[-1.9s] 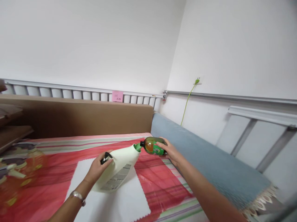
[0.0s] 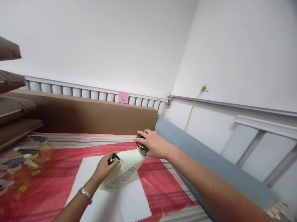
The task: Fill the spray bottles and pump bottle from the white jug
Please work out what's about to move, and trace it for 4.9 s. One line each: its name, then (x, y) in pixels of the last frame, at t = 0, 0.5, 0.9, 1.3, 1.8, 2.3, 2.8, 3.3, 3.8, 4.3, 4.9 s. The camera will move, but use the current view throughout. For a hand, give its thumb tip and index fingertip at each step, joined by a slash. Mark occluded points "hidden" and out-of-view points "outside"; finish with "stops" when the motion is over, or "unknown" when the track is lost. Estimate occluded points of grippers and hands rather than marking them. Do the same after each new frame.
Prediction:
white detergent jug: (123, 169) (120, 169) (119, 169) (119, 169) (106, 170) stops
green pump bottle: (143, 142) (149, 139) (147, 139) (147, 138) (145, 192) (137, 213) outside outside outside outside (77, 207)
black pump head with tube: (113, 159) (109, 160) (106, 161) (105, 162) (87, 167) (86, 167) (58, 183) (55, 192) (72, 215) (83, 198) (78, 186)
left hand: (118, 160)/(119, 152) (113, 161)/(114, 152) (112, 162)/(112, 154) (110, 163)/(110, 153) (93, 168)/(95, 158) (92, 168)/(92, 164) (65, 168)/(68, 170) (63, 178)/(71, 176) outside/(85, 202) (90, 203)/(89, 190) (83, 192)/(82, 181)
right hand: (146, 150)/(134, 142) (149, 144)/(146, 127) (147, 143)/(145, 126) (147, 142)/(147, 126) (154, 190)/(145, 191) (150, 211)/(140, 206) outside/(121, 211) outside/(101, 218) outside/(95, 221) (102, 218)/outside (91, 193)/(72, 205)

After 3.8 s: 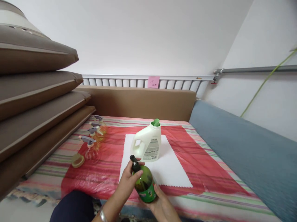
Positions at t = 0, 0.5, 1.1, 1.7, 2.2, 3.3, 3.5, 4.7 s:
green pump bottle: (145, 184) (143, 176) (131, 163) (130, 165) (128, 163) stops
black pump head with tube: (135, 164) (138, 157) (132, 150) (130, 153) stops
left hand: (142, 171)/(140, 160) (143, 161)/(140, 154) (135, 154)/(133, 148) (134, 158)/(131, 148) (125, 161)/(120, 149) (120, 135)/(121, 149) (121, 134)/(123, 148) (115, 129)/(118, 142)
right hand: (155, 183)/(147, 174) (152, 173)/(142, 173) (139, 157)/(128, 161) (151, 174)/(148, 175) (168, 169)/(165, 164) (173, 150)/(164, 160) (174, 143)/(161, 152) (162, 134)/(150, 142)

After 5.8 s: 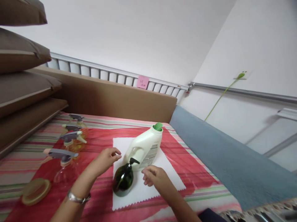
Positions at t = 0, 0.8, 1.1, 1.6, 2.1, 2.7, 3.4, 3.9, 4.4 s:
white detergent jug: (146, 148) (146, 148) (146, 148) (146, 148) (146, 145) (156, 154) (166, 165) (170, 166) (176, 175)
green pump bottle: (123, 179) (122, 183) (120, 183) (120, 183) (124, 179) (125, 181) (127, 159) (125, 160) (121, 162)
black pump head with tube: (130, 165) (135, 156) (117, 158) (112, 159) (120, 163) (120, 165) (120, 149) (117, 151) (110, 159)
left hand: (121, 154)/(121, 156) (129, 176)/(128, 155) (124, 158)/(125, 154) (123, 157)/(121, 158) (130, 162)/(129, 162) (131, 164)/(128, 166) (129, 148)/(128, 149) (125, 150)/(126, 148) (118, 157)/(117, 157)
right hand: (145, 166)/(143, 171) (133, 154)/(136, 156) (113, 163)/(112, 155) (138, 156)/(138, 151) (133, 142)/(129, 144) (161, 147)/(157, 149) (175, 166)/(174, 175) (174, 159)/(181, 169) (172, 164)/(171, 163)

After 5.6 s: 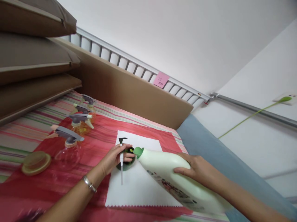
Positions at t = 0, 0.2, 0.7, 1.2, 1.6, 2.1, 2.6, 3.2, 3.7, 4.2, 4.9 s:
right hand: (174, 167)/(173, 161) (174, 166)/(173, 160) (174, 165)/(173, 158) (174, 164)/(173, 158) (174, 164)/(173, 158) (174, 164)/(174, 158) (174, 163)/(174, 158) stops

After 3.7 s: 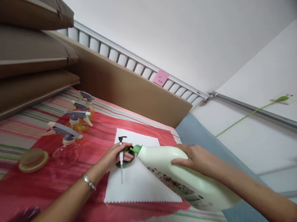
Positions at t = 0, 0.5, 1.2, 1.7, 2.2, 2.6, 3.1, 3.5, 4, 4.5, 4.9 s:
white detergent jug: (184, 175) (184, 175) (185, 175) (185, 175) (186, 174) (186, 174) (186, 174) (186, 174) (186, 174) (186, 175) (176, 180)

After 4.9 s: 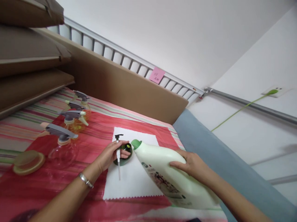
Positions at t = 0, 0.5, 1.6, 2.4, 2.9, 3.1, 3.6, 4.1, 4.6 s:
white detergent jug: (173, 174) (166, 149) (161, 148) stops
black pump head with tube: (118, 144) (115, 142) hidden (158, 142) (139, 137) (133, 142) (132, 143) stops
right hand: (172, 160)/(171, 158) (177, 153)/(179, 160) (142, 167)/(141, 157) (153, 143)/(154, 137) (133, 138)/(134, 132) (128, 143)/(129, 137) (129, 147)/(129, 140) stops

